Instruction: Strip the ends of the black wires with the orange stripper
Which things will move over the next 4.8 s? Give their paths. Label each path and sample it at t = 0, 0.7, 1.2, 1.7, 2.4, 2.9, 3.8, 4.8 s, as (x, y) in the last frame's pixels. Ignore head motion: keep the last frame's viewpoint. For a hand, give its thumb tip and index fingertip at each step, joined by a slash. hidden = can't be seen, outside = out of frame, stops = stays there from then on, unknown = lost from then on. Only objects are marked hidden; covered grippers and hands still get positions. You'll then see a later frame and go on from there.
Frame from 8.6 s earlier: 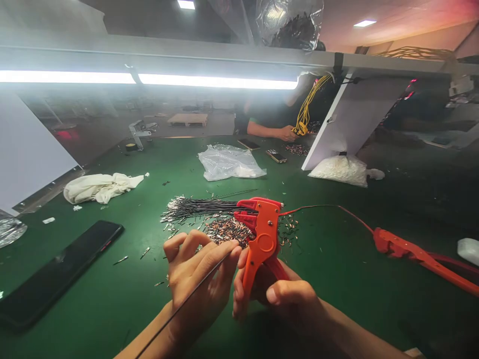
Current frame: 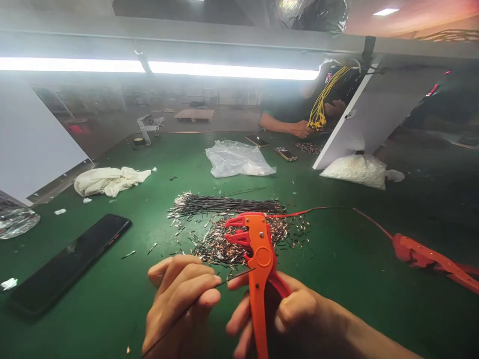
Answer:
orange wire stripper: (263, 257) (262, 256) (263, 269) (263, 278) (264, 283) (260, 287) (259, 265) (274, 250)
thin black wire: (187, 308) (148, 288) (119, 274) (148, 258) (130, 253) (133, 249) (149, 251) (116, 290)
right hand: (286, 337)/(231, 289) (287, 342)/(238, 280) (284, 350)/(241, 303) (282, 356)/(239, 315) (262, 304)/(242, 322) outside/(243, 327) (258, 285)/(260, 304) (265, 279)/(259, 273)

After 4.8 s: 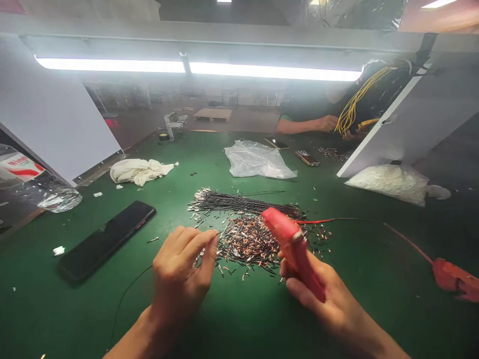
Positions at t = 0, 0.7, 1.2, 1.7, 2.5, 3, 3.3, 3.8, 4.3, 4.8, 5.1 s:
orange wire stripper: (296, 253) (243, 332) (247, 327) (247, 327) (247, 327) (247, 327) (247, 327) (247, 327) (247, 327) (246, 328) (268, 261)
thin black wire: (150, 267) (172, 282) (174, 281) (176, 285) (183, 293) (183, 296) (181, 292) (166, 287) (163, 291) (155, 289) (145, 294)
left hand: (213, 240)/(219, 239) (231, 256)/(233, 266) (234, 258)/(236, 267) (235, 262)/(244, 265) (241, 280)/(254, 279) (235, 286)/(247, 298) (237, 282)/(251, 279) (218, 257)/(233, 252) (219, 250)/(230, 246) (212, 243)/(217, 238) (206, 243)/(210, 239)
right hand: (286, 281)/(279, 274) (248, 349)/(250, 297) unknown

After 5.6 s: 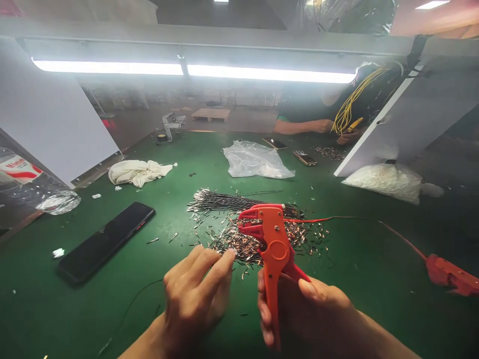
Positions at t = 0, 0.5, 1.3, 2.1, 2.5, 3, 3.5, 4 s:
orange wire stripper: (278, 251) (275, 259) (274, 260) (287, 242) (285, 262) (267, 269) (270, 267) (266, 259)
thin black wire: (159, 281) (170, 299) (181, 303) (167, 292) (170, 273) (172, 295) (176, 298) (182, 295)
left hand: (225, 261)/(236, 256) (231, 272)/(246, 267) (240, 272)/(251, 273) (227, 257)/(232, 255) (228, 255)/(236, 247) (245, 280)/(251, 264) (247, 284)/(254, 272) (249, 275)/(254, 272)
right hand: (302, 293)/(262, 291) (309, 320)/(267, 324) (296, 285)/(276, 326) (302, 286)/(267, 267) (290, 319)/(262, 277) (269, 308)/(255, 308) (268, 296)/(263, 312) (264, 283)/(267, 307)

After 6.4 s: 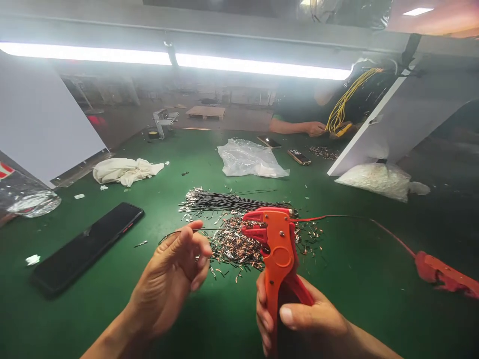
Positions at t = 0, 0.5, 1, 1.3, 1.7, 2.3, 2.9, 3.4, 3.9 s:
orange wire stripper: (281, 257) (282, 276) (281, 280) (283, 283) (283, 279) (285, 262) (275, 273) (275, 273) (278, 276)
thin black wire: (189, 229) (189, 235) (187, 235) (188, 234) (187, 236) (177, 240) (162, 247) (150, 261) (147, 274)
left hand: (196, 228)/(202, 225) (202, 234)/(212, 233) (201, 232)/(210, 234) (205, 233)/(212, 237) (208, 233)/(214, 239) (220, 248)/(223, 228) (218, 252)/(229, 247) (220, 254)/(232, 249) (213, 251)/(226, 248)
right hand: (285, 318)/(263, 302) (289, 351)/(262, 327) outside/(262, 333) (283, 357)/(263, 336) (281, 334)/(278, 340) (277, 292)/(283, 305) (276, 310)/(267, 337) (273, 310)/(268, 343) (275, 316)/(271, 350)

